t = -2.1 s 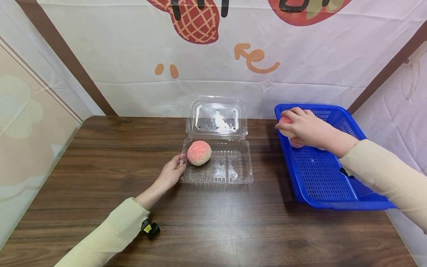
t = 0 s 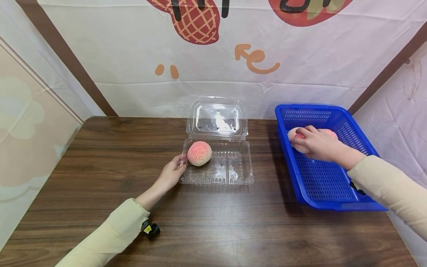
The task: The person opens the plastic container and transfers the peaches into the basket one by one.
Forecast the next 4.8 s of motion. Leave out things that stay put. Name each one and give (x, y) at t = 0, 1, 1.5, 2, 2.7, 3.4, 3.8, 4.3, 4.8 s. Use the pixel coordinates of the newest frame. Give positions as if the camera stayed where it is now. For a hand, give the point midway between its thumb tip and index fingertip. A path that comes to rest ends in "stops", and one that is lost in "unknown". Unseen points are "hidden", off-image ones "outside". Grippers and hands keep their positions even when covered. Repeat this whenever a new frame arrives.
pink and cream peach: (303, 144) (304, 156) stops
right hand: (290, 150) (287, 158) (288, 157) (287, 154) (287, 146) (282, 141) (278, 140) (271, 141) (264, 143)

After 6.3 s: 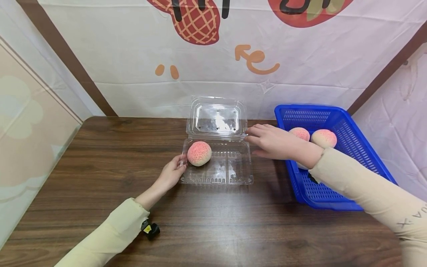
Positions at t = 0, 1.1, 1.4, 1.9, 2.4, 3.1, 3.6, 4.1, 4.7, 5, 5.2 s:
right hand: (240, 147) (224, 151) (219, 154) (215, 154) (210, 152) (202, 152) (198, 152) (195, 153) (192, 153) (190, 155) (189, 156)

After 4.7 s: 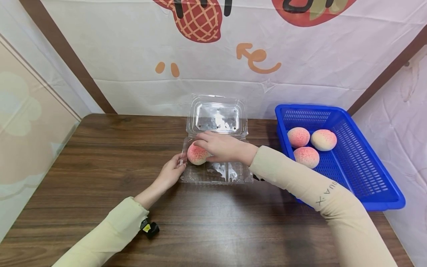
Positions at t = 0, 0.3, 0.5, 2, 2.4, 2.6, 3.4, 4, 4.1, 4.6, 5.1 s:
pink and cream peach: (199, 153) (199, 153) (199, 153) (200, 157) (201, 159) (201, 160) (204, 155) (207, 151) (208, 150) (211, 148) (214, 146)
right hand: (192, 152) (190, 154) (189, 155) (187, 161) (187, 164) (187, 165) (192, 160) (197, 156) (198, 155) (199, 152) (203, 150)

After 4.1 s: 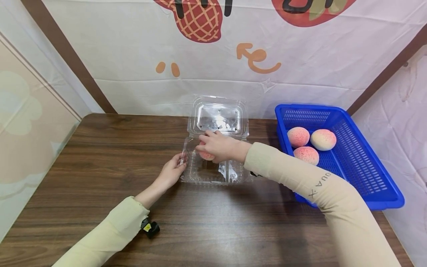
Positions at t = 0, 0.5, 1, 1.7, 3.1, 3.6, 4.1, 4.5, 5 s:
pink and cream peach: (208, 150) (212, 148) (214, 145) (221, 141) (233, 136) (238, 133) (244, 131) (249, 131) (255, 131)
right hand: (198, 155) (200, 152) (203, 150) (212, 145) (225, 137) (227, 135) (231, 136) (235, 135) (242, 135)

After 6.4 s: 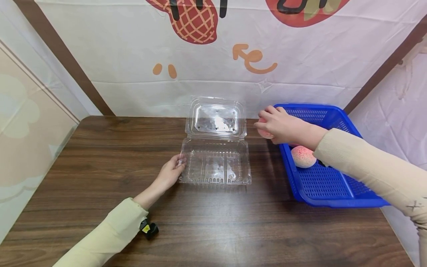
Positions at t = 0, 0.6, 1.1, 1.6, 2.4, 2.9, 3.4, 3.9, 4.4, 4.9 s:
pink and cream peach: (267, 128) (275, 128) (282, 127) (291, 127) (304, 127) (311, 126) (317, 130) (321, 133) (324, 139) (328, 146)
right hand: (256, 133) (263, 132) (270, 131) (276, 133) (290, 132) (297, 130) (302, 133) (306, 136) (309, 141) (309, 147)

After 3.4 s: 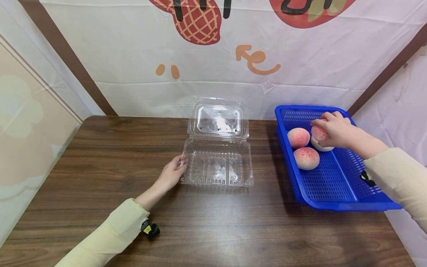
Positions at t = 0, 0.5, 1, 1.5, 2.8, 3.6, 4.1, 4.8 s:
pink and cream peach: (321, 131) (325, 135) (327, 141) (331, 148) hidden (333, 159) stops
right hand: (306, 134) (309, 138) (312, 143) (313, 148) unknown

